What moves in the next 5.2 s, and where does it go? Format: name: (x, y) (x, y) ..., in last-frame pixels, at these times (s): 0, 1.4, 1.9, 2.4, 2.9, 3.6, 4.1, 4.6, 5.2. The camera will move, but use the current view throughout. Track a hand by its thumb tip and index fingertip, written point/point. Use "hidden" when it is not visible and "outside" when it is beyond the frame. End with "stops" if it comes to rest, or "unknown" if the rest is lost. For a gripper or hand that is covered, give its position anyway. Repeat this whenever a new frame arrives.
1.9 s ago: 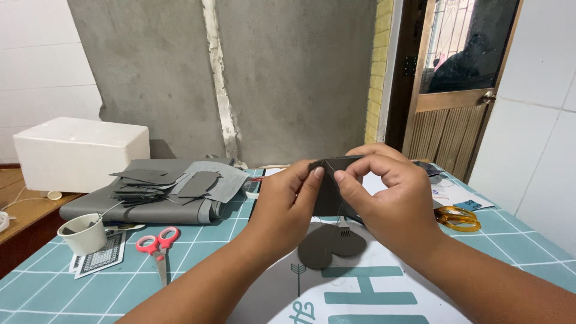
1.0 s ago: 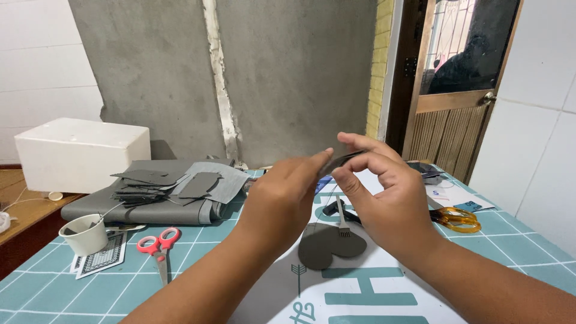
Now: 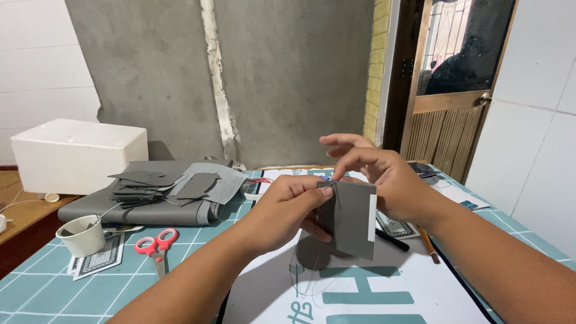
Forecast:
gray rectangular leather piece: (347, 217) (326, 197) (328, 192) (327, 191) (327, 192) (329, 200) (321, 191) (321, 194) (325, 206)
sewing needle with thread: (334, 182) hidden hidden hidden hidden hidden hidden hidden (325, 168)
left hand: (330, 189)/(340, 209) (303, 167)/(312, 187) (308, 168)/(294, 190) (304, 165)/(293, 190) (306, 165)/(298, 193) (310, 171)/(325, 190) (308, 168)/(322, 167) (308, 167)/(313, 163) (317, 171)/(323, 172)
right hand: (337, 188)/(337, 182) (425, 112)/(421, 118) (453, 114)/(438, 117) (473, 128)/(455, 121) (481, 132)/(479, 124) (494, 136)/(473, 128) (455, 125)/(451, 121) (400, 130)/(389, 128) (327, 182)/(325, 180)

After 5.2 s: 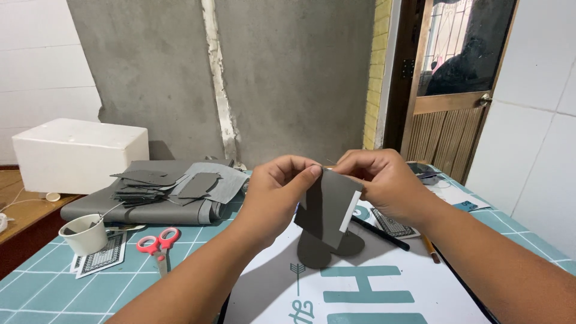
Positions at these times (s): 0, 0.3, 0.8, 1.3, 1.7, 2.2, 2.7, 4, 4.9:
gray rectangular leather piece: (328, 205) (328, 209) (328, 210) (324, 205) (324, 189) (334, 172) (328, 190) (320, 187) (320, 192)
sewing needle with thread: (328, 167) (331, 169) (331, 170) (330, 170) hidden hidden hidden (336, 158) (329, 171)
left hand: (319, 170)/(325, 171) (320, 173)/(324, 176) (324, 175)/(327, 177) (317, 170)/(323, 171) (311, 162)/(316, 159) (337, 179)/(332, 154) (311, 172)/(324, 164) (309, 172)/(314, 168) (314, 176)/(320, 172)
right hand: (329, 181)/(327, 179) (333, 189)/(339, 187) (331, 192)/(342, 187) (331, 182)/(323, 186) (343, 170)/(338, 170) (326, 175)/(327, 165) (346, 155)/(345, 151) (346, 156)/(346, 150) (335, 179)/(343, 190)

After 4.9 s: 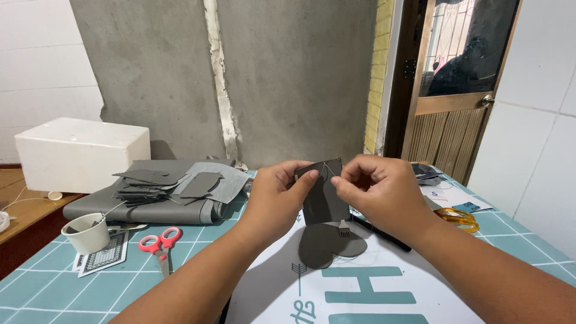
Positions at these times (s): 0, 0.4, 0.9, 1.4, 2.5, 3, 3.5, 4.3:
gray rectangular leather piece: (321, 192) (321, 190) (320, 175) (321, 154) (326, 163) (322, 178) (338, 210) (344, 226)
sewing needle with thread: (330, 171) (331, 171) (329, 167) (328, 170) (333, 172) (329, 158) (337, 170) hidden
left hand: (315, 176)/(321, 172) (316, 175)/(322, 168) (311, 169)/(320, 158) (306, 164)/(325, 152) (311, 167)/(327, 162) (313, 168)/(318, 149) (330, 185)/(335, 172) (338, 198)/(343, 186)
right hand: (336, 179)/(345, 191) (335, 182)/(343, 191) (337, 181)/(344, 190) (336, 177)/(339, 188) (333, 182)/(335, 195) (377, 133)/(352, 158) (342, 175)/(338, 168) (395, 132)/(391, 135)

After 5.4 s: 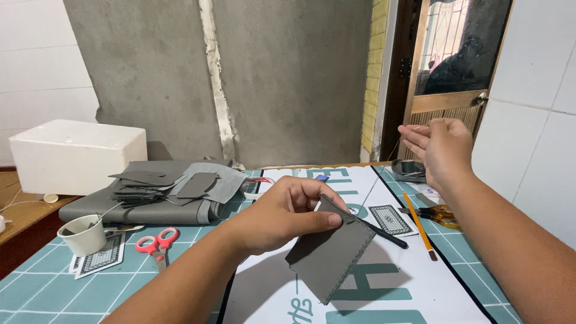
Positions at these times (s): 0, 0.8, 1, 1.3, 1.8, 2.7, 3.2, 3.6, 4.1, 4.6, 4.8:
gray rectangular leather piece: (329, 249) (325, 247) (323, 247) (323, 249) (321, 256) (325, 230) (324, 228) (313, 220) (301, 198) (288, 210) (290, 212)
left hand: (338, 219)/(344, 213) (337, 221)/(343, 211) (333, 219)/(338, 210) (336, 221)/(342, 213) (335, 232)/(343, 222) (329, 207)/(340, 177) (328, 200)/(340, 173) (323, 190)/(333, 176) (321, 223)/(298, 179) (294, 228)/(276, 201) (298, 233)/(277, 206)
right hand: (436, 126)/(431, 123) (421, 122)/(420, 117) (421, 124)/(418, 119) (421, 125)/(418, 121) (412, 125)/(410, 123) (413, 133)/(414, 134) (417, 132)/(415, 133) (418, 131)/(413, 131) (373, 145)/(375, 141) (341, 255)/(319, 265) (320, 310)/(313, 287)

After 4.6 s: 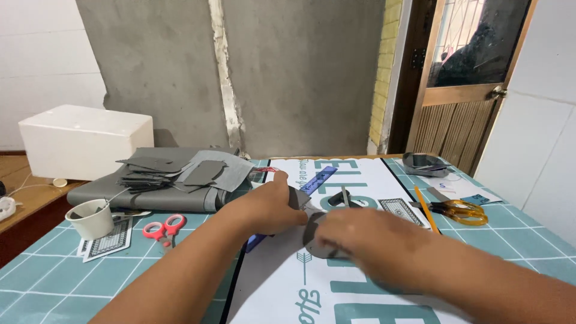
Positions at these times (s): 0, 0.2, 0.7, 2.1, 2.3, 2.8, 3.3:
gray rectangular leather piece: (298, 201) (299, 203) (301, 205) (266, 168) (261, 162) (252, 157) (292, 155)
left hand: (303, 220)/(285, 192) (307, 225)/(286, 197) (311, 226)/(287, 191) (256, 161)/(267, 154) (252, 151)/(249, 156) (233, 130)/(238, 149) (284, 134)/(297, 140)
right hand: (352, 248)/(329, 258) (329, 304)/(322, 279) (320, 293)/(306, 255) (411, 125)/(400, 117) (430, 124)/(422, 111) (434, 116)/(435, 111) (388, 118)/(381, 121)

